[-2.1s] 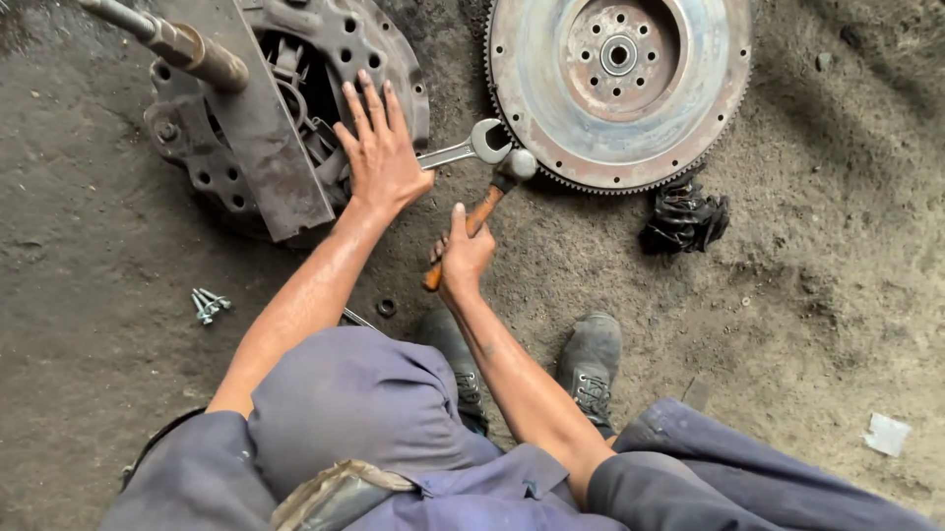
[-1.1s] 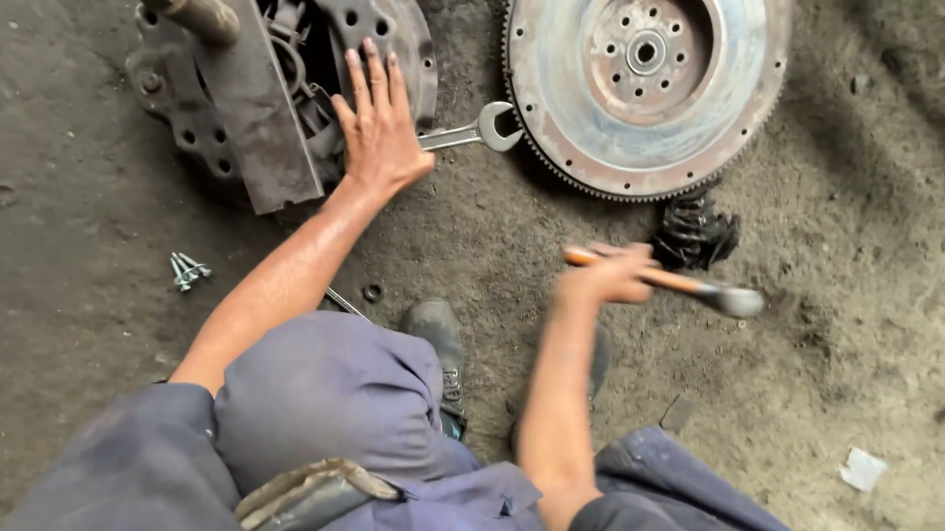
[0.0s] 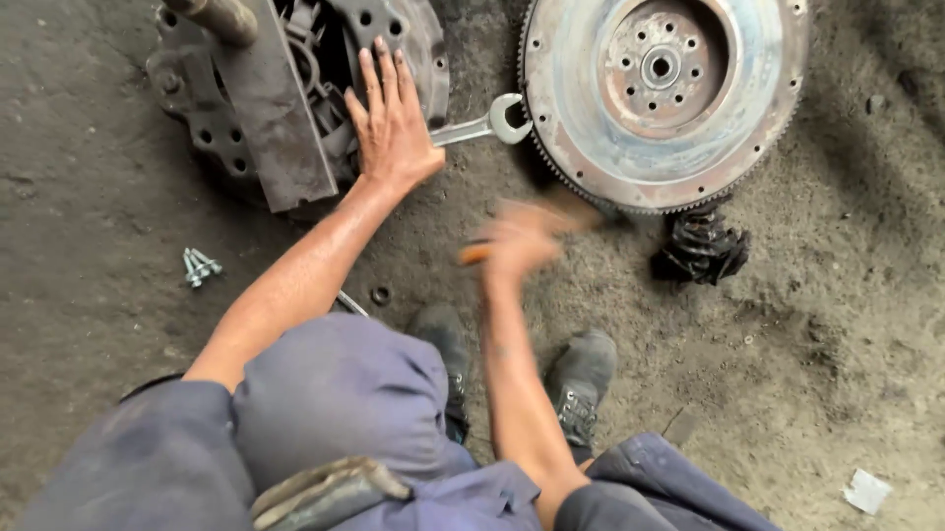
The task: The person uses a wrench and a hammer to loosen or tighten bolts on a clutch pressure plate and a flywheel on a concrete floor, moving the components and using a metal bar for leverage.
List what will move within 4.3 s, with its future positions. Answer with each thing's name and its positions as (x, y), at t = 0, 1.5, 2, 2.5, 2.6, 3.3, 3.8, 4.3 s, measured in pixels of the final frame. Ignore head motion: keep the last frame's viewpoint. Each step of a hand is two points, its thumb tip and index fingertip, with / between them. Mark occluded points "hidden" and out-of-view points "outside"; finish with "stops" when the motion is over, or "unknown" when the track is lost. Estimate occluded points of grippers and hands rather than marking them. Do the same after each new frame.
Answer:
hammer with wooden handle: (554, 224) (537, 130) (592, 97) (511, 151) stops
large open-ended wrench: (461, 131) (461, 131) (461, 131) (398, 39) (380, 36) (413, 159) (382, 204) (372, 201)
left hand: (413, 136)/(386, 44) (435, 95)/(359, 28) (423, 72)/(381, 29) (398, 54)/(389, 24) (396, 52)/(382, 25) (259, 148)/(214, 89) (280, 128)/(237, 72) (284, 122)/(226, 64)
right hand: (539, 209)/(539, 211) (503, 133)/(509, 133) (577, 122)/(612, 108) (475, 61)/(411, 2) (469, 43)/(400, 1) (404, 155)/(411, 144) (377, 204)/(379, 198) (352, 165)/(366, 182)

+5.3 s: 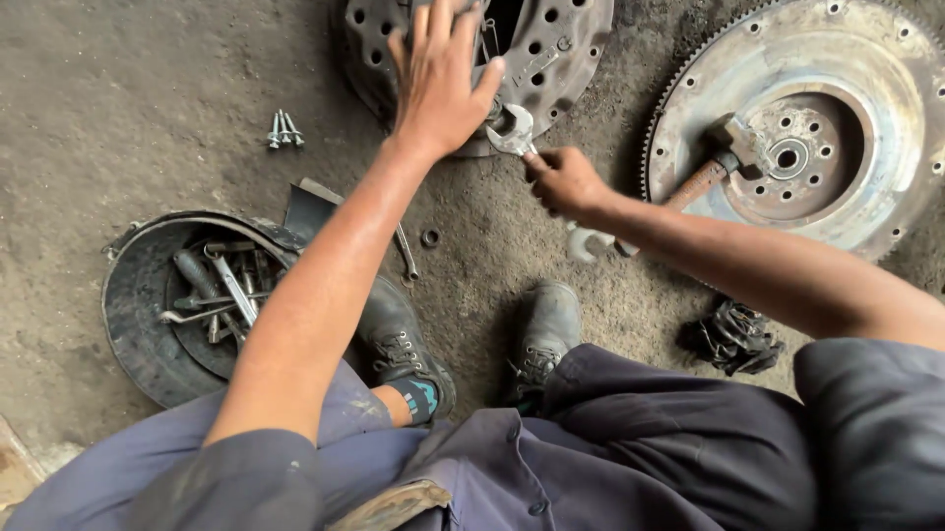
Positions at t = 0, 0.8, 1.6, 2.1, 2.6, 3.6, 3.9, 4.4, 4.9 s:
large open-ended wrench: (549, 184) (562, 52) (540, 202) (549, 190) (627, 12) (575, 28) (599, 67) (524, 213) (482, 193)
left hand: (496, 75)/(475, 15) (494, 74)/outside (493, 74)/outside (493, 68)/outside (481, 60)/outside (479, 52)/outside (486, 49)/outside (483, 48)/outside (476, 52)/(497, 21)
right hand: (525, 158)/(527, 182) (531, 82)/(576, 76) (517, 166)/(511, 187) (511, 157)/(515, 185) outside/(629, 19) (557, 50)/(609, 43) (557, 60)/(590, 60) (508, 167)/(499, 189) (478, 147)/(465, 163)

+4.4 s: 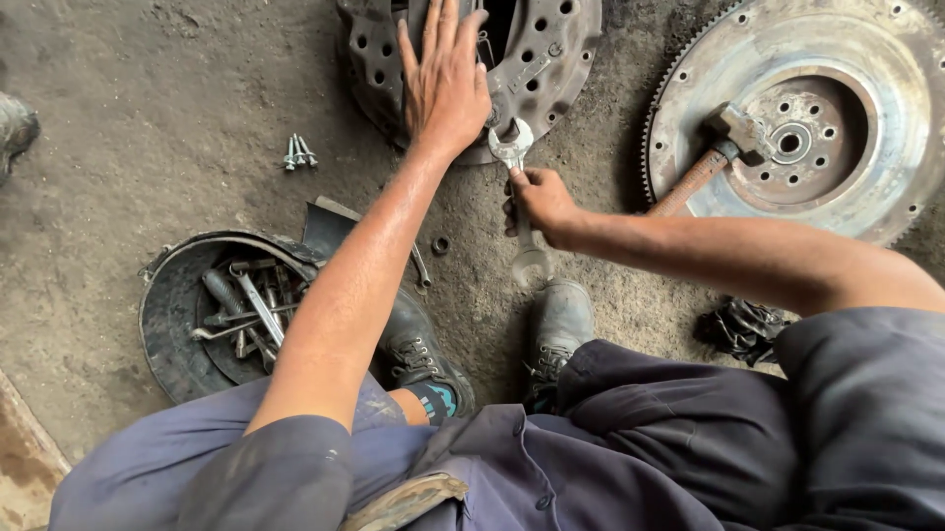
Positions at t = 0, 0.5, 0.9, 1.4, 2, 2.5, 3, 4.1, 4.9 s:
large open-ended wrench: (521, 204) (481, 189) (526, 167) (568, 61) (522, 188) (483, 175) (478, 186) (574, 52) (501, 203)
left hand: (476, 64)/(475, 13) (469, 67)/(484, 37) (470, 64)/(481, 28) (473, 64)/(481, 30) (479, 71)/(487, 35) (471, 69)/(480, 36) (467, 61)/(482, 30) (477, 76)/(489, 29) (478, 82)/(488, 51)
right hand: (512, 169)/(506, 191) (482, 154)/(472, 170) (497, 143)/(505, 168) (522, 88)/(559, 78) (508, 156)/(508, 185) (473, 140)/(468, 160) (480, 154)/(470, 171) (522, 84)/(550, 92) (488, 156)/(489, 181)

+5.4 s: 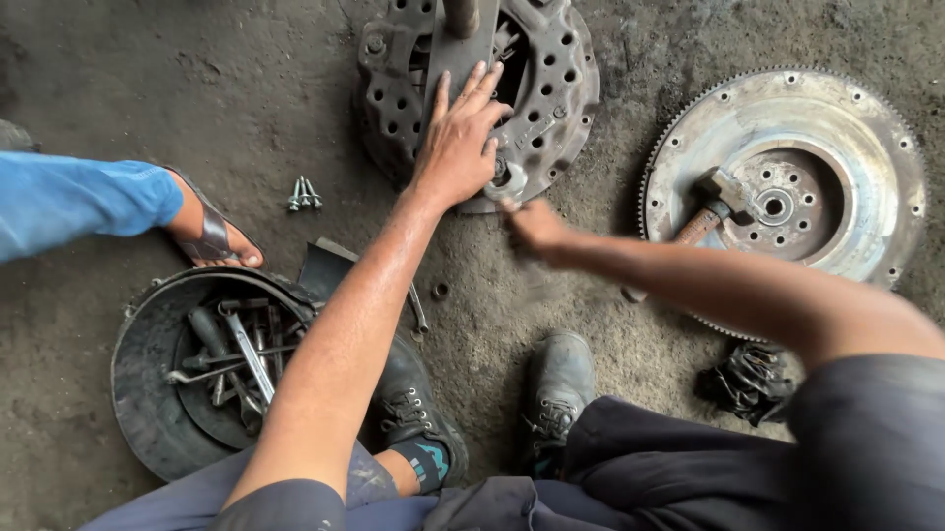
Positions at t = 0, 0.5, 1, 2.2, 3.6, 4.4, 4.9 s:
large open-ended wrench: (524, 233) (596, 179) (500, 249) (595, 178) (585, 114) (506, 264) (685, 82)
left hand: (490, 141)/(506, 121) (497, 141)/(513, 119) (494, 138)/(513, 116) (496, 115)/(431, 50) (492, 141)/(431, 63) stops
right hand: (498, 193)/(503, 217) (555, 171)/(581, 191) (499, 208)/(491, 232) (551, 171)/(587, 199) (526, 159)/(570, 151) (506, 227)/(497, 247) (616, 118)/(653, 116)

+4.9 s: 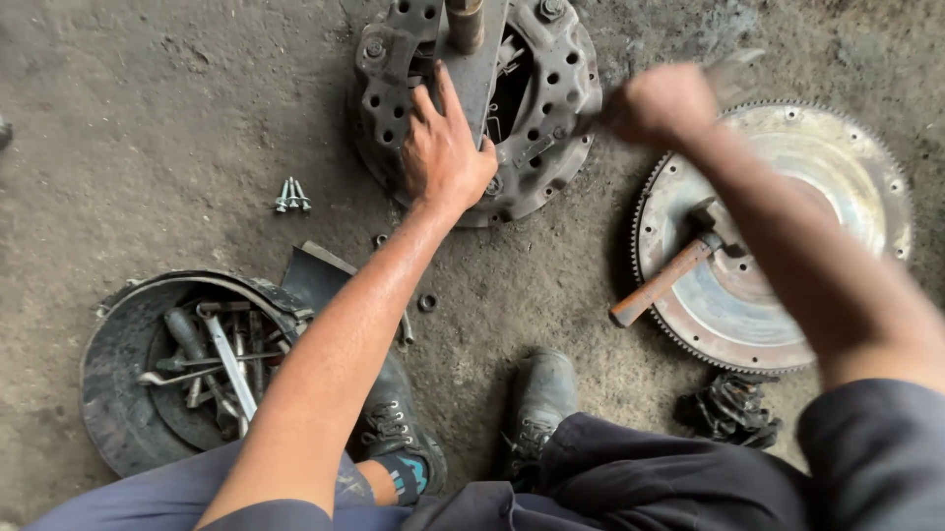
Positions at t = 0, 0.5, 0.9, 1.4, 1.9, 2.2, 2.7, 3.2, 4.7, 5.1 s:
large open-ended wrench: (664, 97) (541, 254) (544, 228) (621, 159) (617, 213) (615, 220) (611, 224) (623, 220) (641, 215) (741, 191)
small metal nut: (492, 186) (492, 186) (492, 186) (491, 167) (482, 173) (480, 171) (478, 176) (481, 170) (443, 314) (427, 321)
left hand: (482, 142)/(429, 62) (481, 124)/(430, 54) (480, 124)/(431, 55) (500, 178)/(526, 154) (482, 188)/(485, 167) (479, 176)/(473, 175) (464, 204)/(481, 170) (496, 184)/(488, 170) (453, 321)/(443, 300) (517, 222)/(509, 173)
right hand: (600, 127)/(634, 127) (518, 223)/(518, 241) (507, 203)/(528, 224) (580, 134)/(593, 156) (579, 187)/(588, 199) (578, 195)/(584, 206) (574, 202)/(582, 214) (587, 198)/(605, 226) (611, 192)/(624, 201) (721, 184)/(734, 172)

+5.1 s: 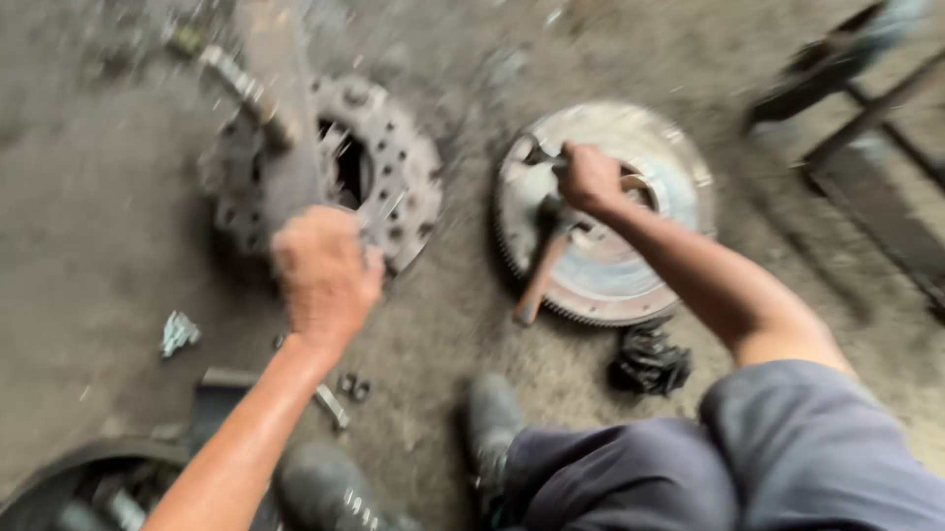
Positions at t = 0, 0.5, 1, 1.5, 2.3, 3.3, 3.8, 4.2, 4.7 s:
large open-ended wrench: (579, 171) (597, 176) (606, 188) (606, 188) (606, 188) (559, 166) (431, 158) (430, 145) (434, 156)
clutch pressure plate: (322, 180) (322, 180) (309, 180) (301, 154) (327, 215) (283, 197) stops
flat metal bar: (283, 125) (305, 121) (280, 136) (292, 120) (296, 176) (265, 125) stops
left hand: (376, 258)/(346, 217) (360, 208)/(270, 173) (325, 236)/(244, 191) (330, 236)/(238, 174) (265, 260)/(235, 184) (255, 236)/(175, 183) (249, 226)/(168, 173) stops
right hand: (560, 171)/(566, 158) (545, 162)/(546, 141) (243, 37)/outside (246, 20)/outside (348, 97)/(337, 61) (543, 170)/(557, 162) (426, 169)/(421, 149) (435, 161)/(427, 141) (432, 170)/(425, 154)

